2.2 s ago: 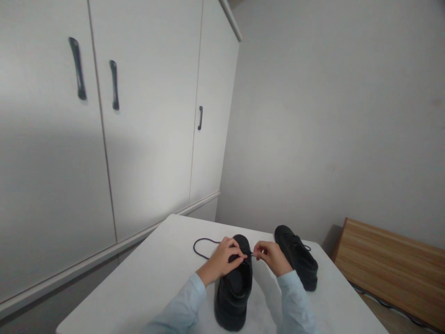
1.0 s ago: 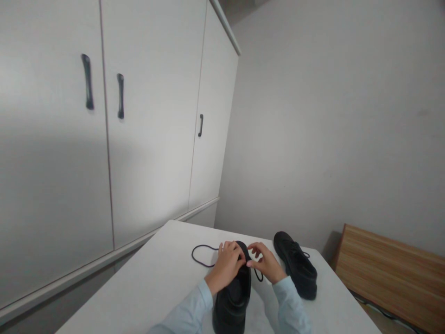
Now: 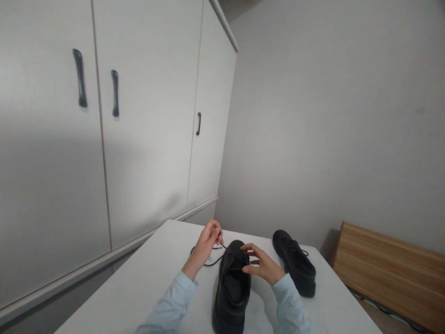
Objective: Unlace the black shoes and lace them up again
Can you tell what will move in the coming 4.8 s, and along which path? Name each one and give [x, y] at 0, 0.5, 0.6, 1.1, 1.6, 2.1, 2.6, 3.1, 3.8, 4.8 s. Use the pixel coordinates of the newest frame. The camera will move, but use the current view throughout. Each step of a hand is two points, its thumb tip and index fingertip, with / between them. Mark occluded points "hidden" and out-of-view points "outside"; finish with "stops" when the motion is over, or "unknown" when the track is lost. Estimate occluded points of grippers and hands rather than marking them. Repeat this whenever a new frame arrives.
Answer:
black shoelace: [225, 253] [221, 255] [221, 256] [224, 257] [225, 259] [228, 258] [232, 259] [233, 259] [232, 261] [228, 260]
left hand: [219, 226]/[219, 230] [222, 235]/[221, 237] [224, 241]/[224, 242] [224, 255]/[231, 255] [225, 260]/[229, 261] [230, 267]/[233, 249] [231, 275]/[235, 250] [231, 274]/[234, 251] [221, 245]/[223, 243] [213, 240]/[214, 242]
right hand: [243, 271]/[243, 252] [243, 270]/[241, 261] [240, 267]/[237, 263] [235, 266]/[231, 265] [233, 268]/[231, 267] [233, 264]/[232, 266] [239, 259]/[241, 262] [254, 245]/[255, 252] [255, 258]/[255, 267] [249, 246]/[246, 245]

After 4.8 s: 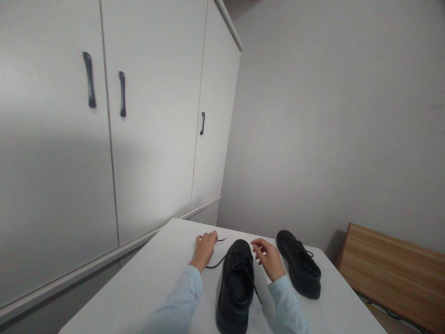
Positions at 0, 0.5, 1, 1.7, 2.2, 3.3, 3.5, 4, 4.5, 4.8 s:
black shoelace: [232, 259] [241, 255] [245, 258] [250, 260] [251, 260] [244, 259] [243, 258] [234, 254] [234, 260] [235, 261]
left hand: [217, 239]/[217, 241] [239, 243]/[240, 245] [245, 249]/[246, 248] [249, 262]/[250, 262] [250, 260]/[249, 260] [226, 230]/[226, 235] [221, 227]/[221, 233] [195, 216]/[197, 219] [226, 244]/[229, 247] [230, 255]/[232, 255]
right hand: [253, 246]/[250, 245] [248, 248]/[242, 246] [253, 244]/[252, 245] [253, 257]/[258, 255] [251, 259]/[257, 257] [261, 245]/[261, 249] [258, 248]/[261, 256] [254, 245]/[256, 253] [243, 253]/[241, 259] [244, 255]/[240, 260]

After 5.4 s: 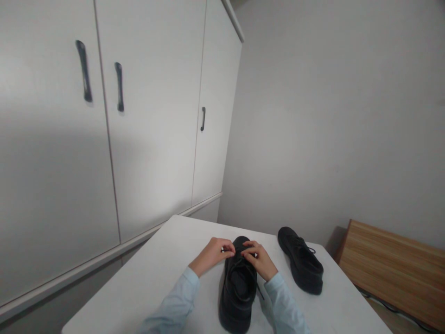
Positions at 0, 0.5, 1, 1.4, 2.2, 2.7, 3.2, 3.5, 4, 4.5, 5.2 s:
black shoelace: [238, 259] [238, 260] [238, 260] [241, 258] [249, 257] [250, 257] [252, 262] [251, 262] [252, 263] [252, 261] [244, 260]
left hand: [234, 255]/[236, 255] [237, 255]/[235, 255] [237, 255]/[236, 255] [241, 258]/[240, 246] [242, 268]/[243, 245] [242, 267]/[244, 248] [250, 260]/[250, 259] [252, 263]/[252, 260] [252, 266]/[253, 260] [252, 260]/[251, 261] [238, 239]/[237, 245]
right hand: [244, 254]/[239, 256] [243, 255]/[239, 257] [243, 258]/[239, 257] [245, 252]/[243, 255] [286, 232]/[284, 238] [284, 236]/[282, 238] [258, 258]/[263, 259] [253, 259]/[258, 262] [252, 261]/[258, 264] [252, 269]/[253, 246] [253, 272]/[249, 243]

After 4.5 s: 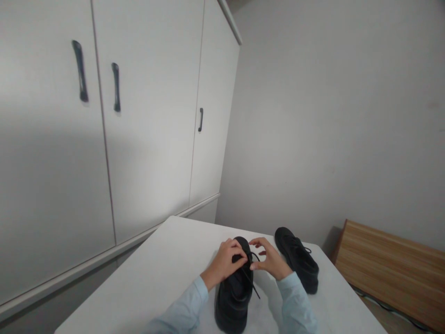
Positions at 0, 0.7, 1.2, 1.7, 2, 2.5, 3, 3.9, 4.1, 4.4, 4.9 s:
black shoelace: [248, 261] [241, 259] stops
left hand: [248, 260]/[247, 261] [234, 239]/[234, 245] [232, 243]/[229, 250] [233, 242]/[232, 248] [236, 246]/[234, 249] [235, 247]/[235, 248] [230, 247]/[228, 250] [241, 252]/[239, 253] [240, 250]/[239, 252] [238, 245]/[237, 250] [238, 249]/[236, 244]
right hand: [248, 269]/[249, 246] [249, 272]/[245, 243] [249, 272]/[249, 250] [253, 243]/[253, 248] [245, 246]/[248, 251] [244, 245]/[248, 250] [247, 246]/[253, 253] [243, 249]/[251, 255] [243, 249]/[252, 255] [248, 245]/[252, 252] [250, 250]/[253, 245]

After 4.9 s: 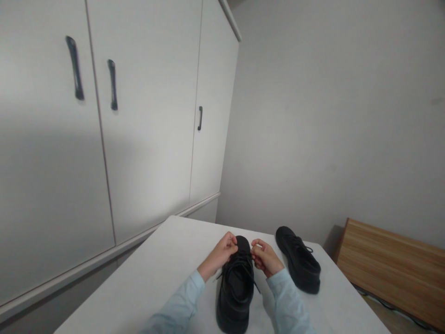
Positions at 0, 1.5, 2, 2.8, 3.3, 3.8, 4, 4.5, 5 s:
left hand: [238, 249]/[236, 244] [241, 252]/[239, 251] [240, 254]/[239, 256] [236, 249]/[239, 254] [241, 255]/[239, 255] [238, 248]/[236, 251] [235, 247]/[233, 251] [229, 246]/[226, 251] [227, 252]/[221, 256]
right hand: [250, 250]/[253, 245] [246, 248]/[249, 253] [242, 250]/[248, 256] [251, 248]/[249, 245] [243, 253]/[250, 253] [245, 252]/[253, 257] [247, 252]/[254, 256] [251, 255]/[257, 257] [254, 263]/[260, 262]

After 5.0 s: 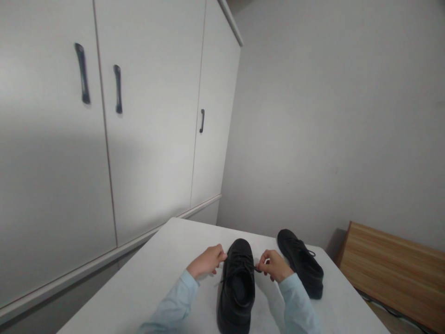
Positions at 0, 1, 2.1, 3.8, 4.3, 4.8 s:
black shoelace: [240, 260] [233, 261] [244, 253] [251, 266] [236, 247] [239, 256]
left hand: [228, 255]/[222, 259] [232, 257]/[228, 260] [242, 258]/[247, 254] [243, 256]/[254, 259] [237, 238]/[239, 244] [235, 239]/[236, 244]
right hand: [256, 266]/[262, 266] [240, 276]/[235, 263] [247, 253]/[248, 255] unknown

